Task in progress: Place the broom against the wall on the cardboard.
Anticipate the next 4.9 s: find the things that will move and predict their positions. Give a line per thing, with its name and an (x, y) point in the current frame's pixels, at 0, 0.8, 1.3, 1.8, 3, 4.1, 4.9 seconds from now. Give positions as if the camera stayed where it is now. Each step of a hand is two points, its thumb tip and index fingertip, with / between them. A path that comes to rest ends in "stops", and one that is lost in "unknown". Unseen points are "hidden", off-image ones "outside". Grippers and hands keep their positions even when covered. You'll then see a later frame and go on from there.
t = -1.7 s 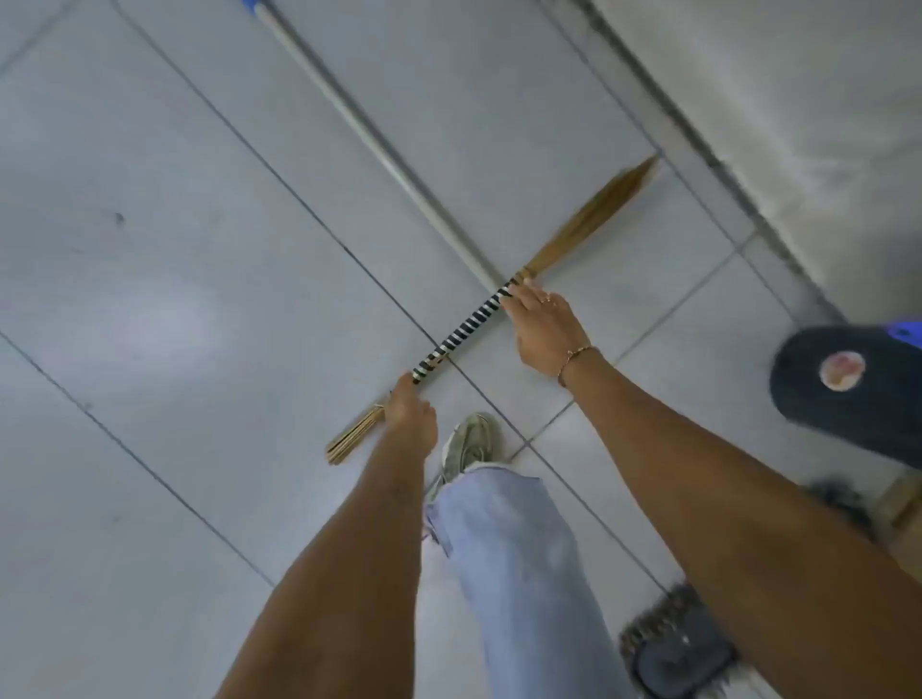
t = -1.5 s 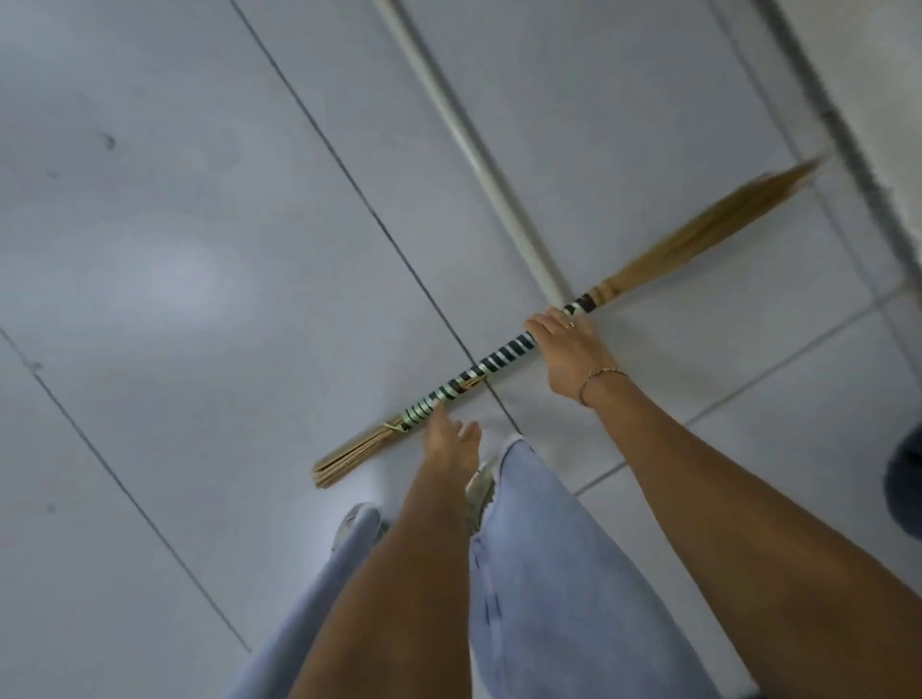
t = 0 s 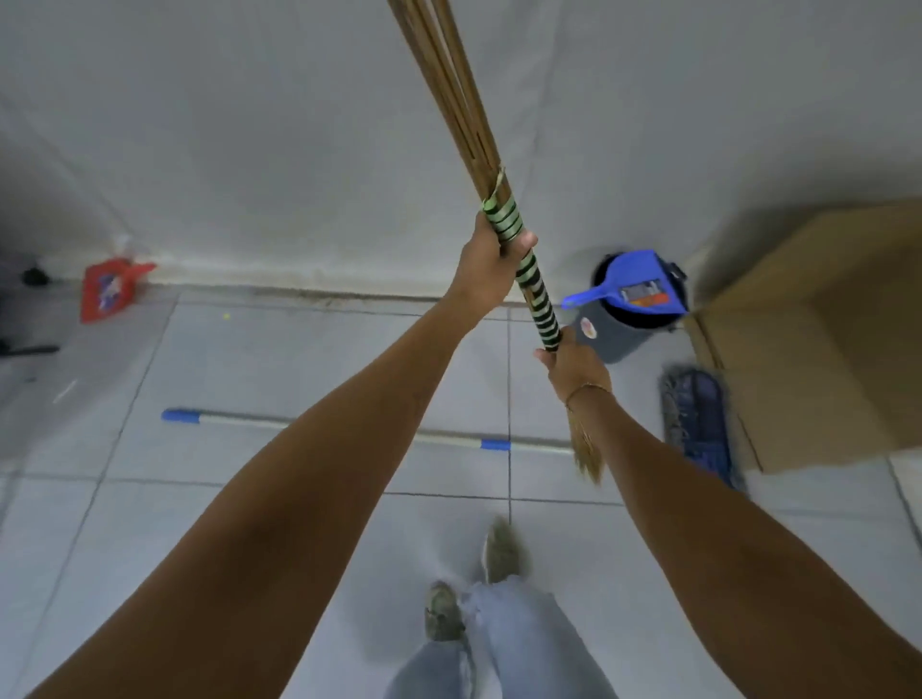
straw broom with striped handle: (542, 310) outside outside outside outside (864, 282) (858, 263)
left hand: (536, 235)/(514, 231) outside outside outside outside outside outside
right hand: (540, 348)/(558, 339) outside outside outside outside outside outside

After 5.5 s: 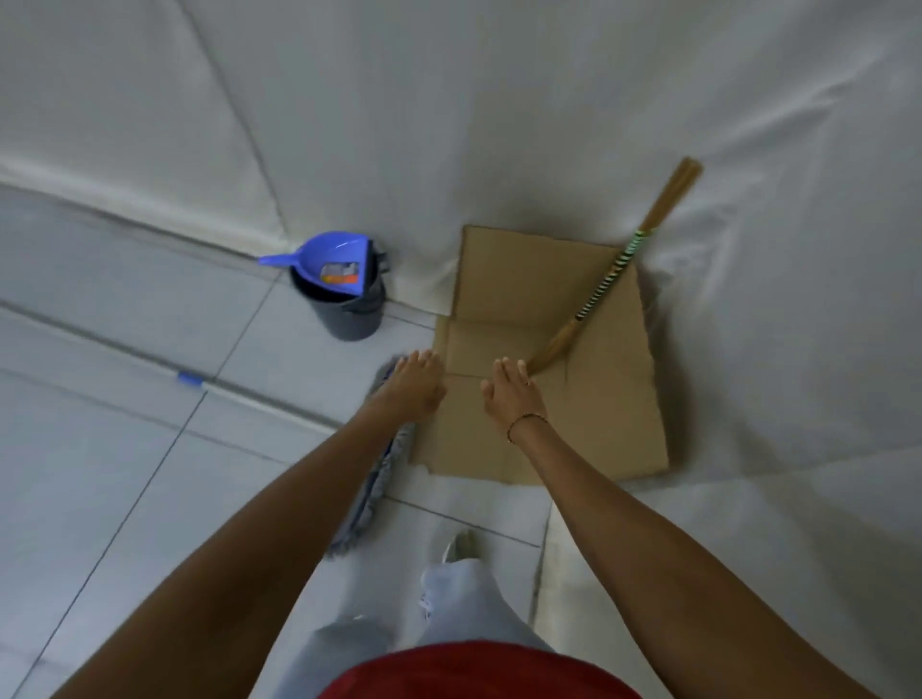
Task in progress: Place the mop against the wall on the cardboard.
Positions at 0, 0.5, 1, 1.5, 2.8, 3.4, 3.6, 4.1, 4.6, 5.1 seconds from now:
blue flat mop with white pole: (190, 379) (190, 379) (190, 379) (190, 379) (190, 379) (175, 370) (141, 332) (17, 153) (12, 119) (149, 179)
left hand: (443, 381)/(431, 355) (74, 570)/(63, 538) outside outside outside (94, 324)/(97, 331) (46, 269)/(53, 277) outside outside outside
right hand: (488, 381)/(499, 361) (168, 530)/(199, 509) (8, 489)/(47, 486) outside (89, 318)/(93, 326) (158, 372)/(174, 372) (130, 338)/(139, 340) (16, 178)/(25, 185) outside (119, 200)/(99, 194)

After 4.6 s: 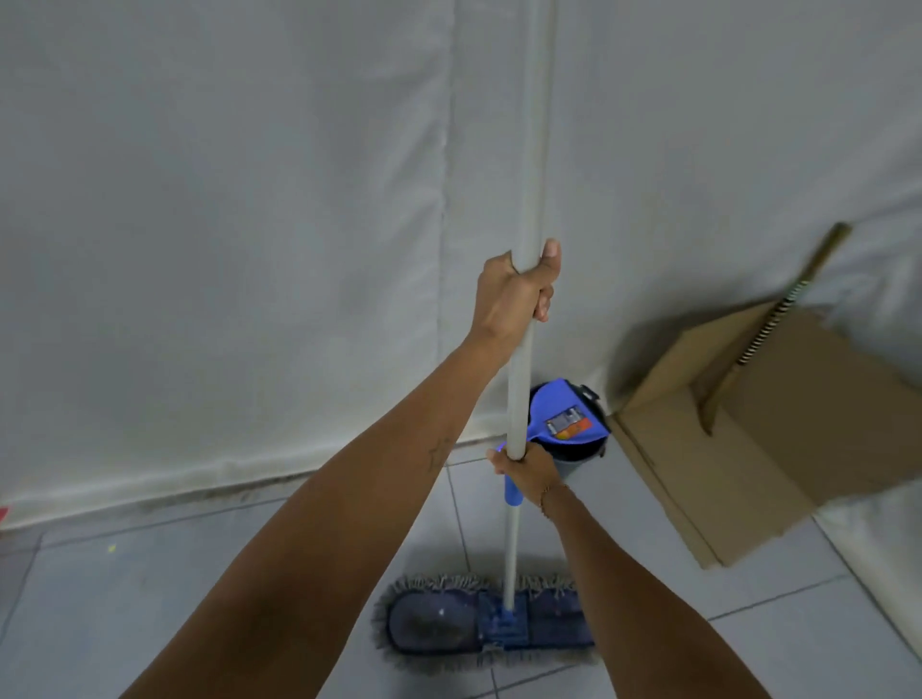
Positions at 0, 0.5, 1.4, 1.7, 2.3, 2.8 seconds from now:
blue flat mop with white pole: (517, 425) (758, 418) (853, 317) (856, 284) (843, 258) (809, 257)
left hand: (557, 247)/(552, 277) outside outside outside outside (868, 152)/(867, 167)
right hand: (488, 456)/(499, 467) (700, 451)/(719, 454) (813, 342)/(821, 346) (815, 312)/(818, 313) (802, 295)/(806, 291) (772, 292)/(770, 294)

